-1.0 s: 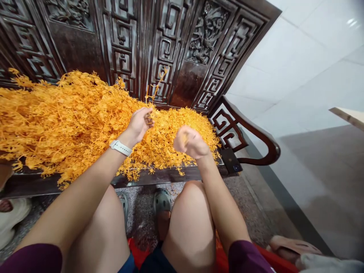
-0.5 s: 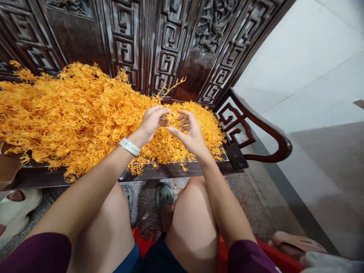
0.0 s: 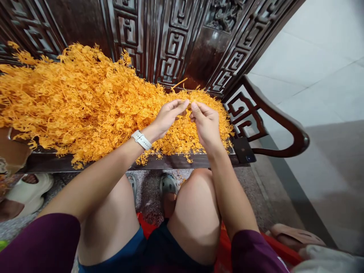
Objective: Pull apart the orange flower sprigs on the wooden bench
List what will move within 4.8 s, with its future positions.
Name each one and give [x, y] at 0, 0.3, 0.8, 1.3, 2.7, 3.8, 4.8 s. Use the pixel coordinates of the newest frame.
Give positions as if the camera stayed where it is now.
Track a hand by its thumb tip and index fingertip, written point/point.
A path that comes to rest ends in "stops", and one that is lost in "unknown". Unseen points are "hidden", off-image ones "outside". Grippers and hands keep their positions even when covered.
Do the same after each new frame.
orange flower sprig: [175, 97] [159, 84] [169, 96] [186, 113] [182, 116] [174, 100] [184, 102]
left hand: [191, 100]/[188, 107] [184, 98]/[180, 105] [183, 104]/[179, 108] [193, 105]/[186, 113] [179, 120]/[178, 116] [173, 91]/[169, 88] [188, 108]/[186, 103]
right hand: [191, 103]/[189, 109] [186, 107]/[191, 109] [184, 107]/[188, 111] [188, 108]/[193, 111] [184, 116]/[191, 116] [203, 103]/[204, 104] [191, 107]/[193, 112]

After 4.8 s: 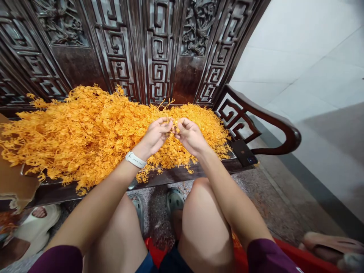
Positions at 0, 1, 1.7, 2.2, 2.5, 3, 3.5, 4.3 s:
orange flower sprig: [169, 120] [170, 118] [151, 112] [159, 115] [150, 113] [154, 108] [166, 118] [168, 126]
left hand: [174, 124]/[171, 120] [170, 132]/[166, 122] [158, 110]/[154, 109] [173, 119]/[167, 117] [153, 112]/[151, 111] [146, 108]/[145, 115] [160, 139]/[155, 148] [171, 142]/[168, 150]
right hand: [175, 123]/[179, 127] [183, 134]/[187, 126] [185, 120]/[187, 119] [172, 122]/[175, 125] [153, 207]/[153, 206] [184, 126]/[182, 124] [186, 136]/[169, 117] [175, 127]/[177, 125]

